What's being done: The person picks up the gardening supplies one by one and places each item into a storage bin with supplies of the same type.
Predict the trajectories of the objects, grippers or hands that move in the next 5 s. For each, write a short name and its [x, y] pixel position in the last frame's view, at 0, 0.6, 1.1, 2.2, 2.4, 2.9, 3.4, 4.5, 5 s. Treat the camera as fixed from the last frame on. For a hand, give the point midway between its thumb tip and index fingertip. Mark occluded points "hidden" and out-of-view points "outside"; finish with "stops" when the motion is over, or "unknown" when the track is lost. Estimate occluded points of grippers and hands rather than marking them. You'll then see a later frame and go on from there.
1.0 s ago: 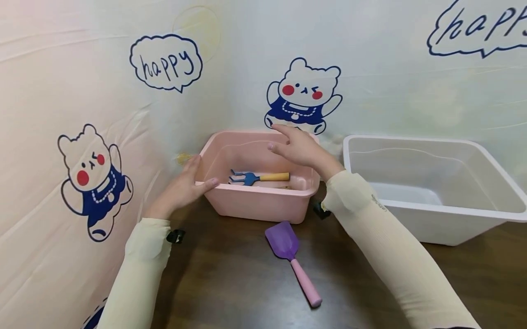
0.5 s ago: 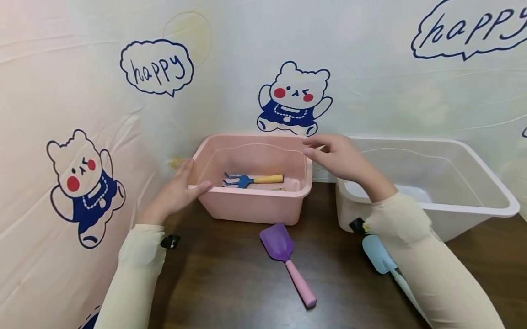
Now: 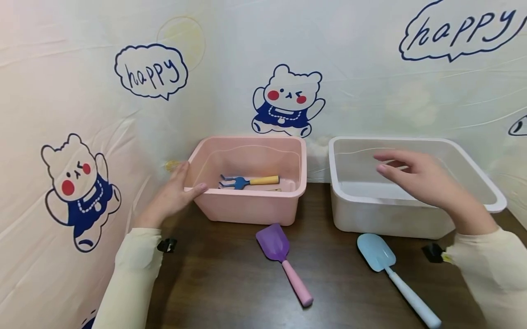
right hand: [370, 164] [452, 186] [469, 188] stops

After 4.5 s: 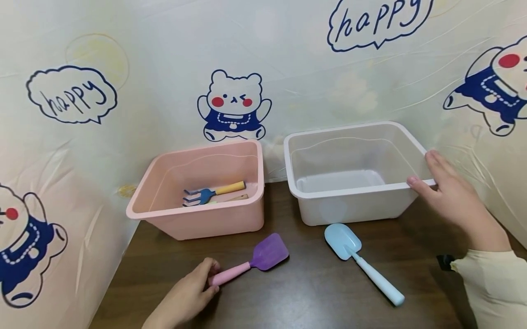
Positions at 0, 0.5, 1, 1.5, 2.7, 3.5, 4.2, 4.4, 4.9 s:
purple shovel with pink handle: [249, 265] [249, 263] [251, 258] [258, 258] [269, 245] [271, 235] [269, 226] [268, 221] [266, 215]
left hand: [212, 281] [210, 272] [212, 262] [218, 259] [225, 246] [225, 238] [221, 229] [220, 226] [219, 221]

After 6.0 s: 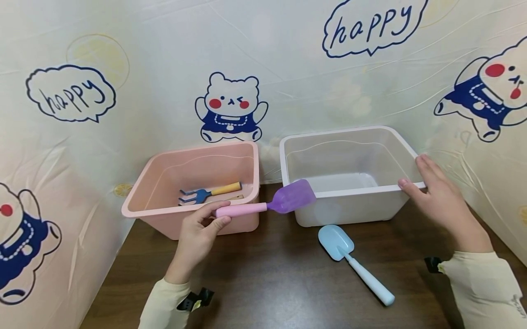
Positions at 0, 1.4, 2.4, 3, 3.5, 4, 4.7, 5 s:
purple shovel with pink handle: [267, 207] [279, 200] [287, 194] [289, 195] [296, 186] [307, 178] [321, 172] [323, 170]
left hand: [222, 211] [234, 204] [242, 196] [244, 195] [250, 187] [262, 178] [275, 171] [277, 170]

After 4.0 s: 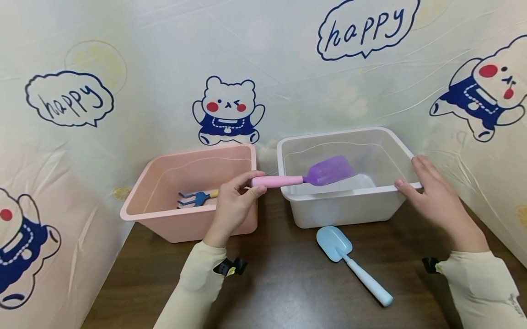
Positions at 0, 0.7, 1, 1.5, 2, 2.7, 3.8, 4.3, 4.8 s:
purple shovel with pink handle: [303, 179] [317, 173] [319, 172] [322, 169] [328, 168] [340, 164] [345, 163] stops
left hand: [258, 180] [271, 173] [273, 171] [278, 169] [284, 165] [296, 160] [303, 157] stops

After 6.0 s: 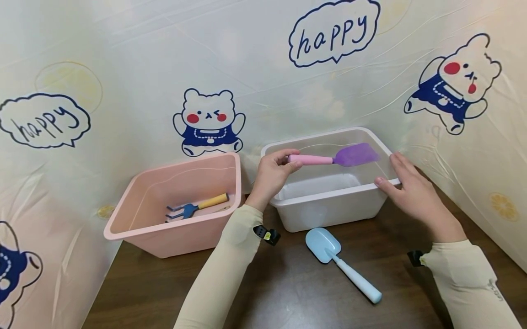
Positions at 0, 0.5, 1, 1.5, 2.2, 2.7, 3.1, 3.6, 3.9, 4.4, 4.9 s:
left hand: [294, 157] [296, 154] [307, 161] [360, 267] [345, 311] [305, 283] [297, 266] [297, 259] [299, 259] [297, 257] [296, 253]

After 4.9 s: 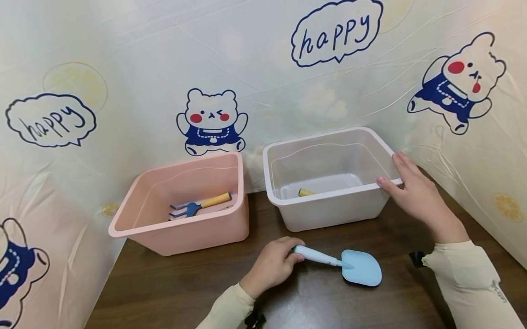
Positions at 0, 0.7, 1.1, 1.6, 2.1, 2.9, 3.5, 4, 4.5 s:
light blue shovel: [337, 262] [340, 254] [340, 252] [340, 249] [341, 245] [344, 237] [346, 227] [346, 219] [348, 212]
left hand: [298, 252] [298, 246] [298, 244] [297, 241] [298, 237] [300, 229] [300, 220] [300, 212] [302, 204]

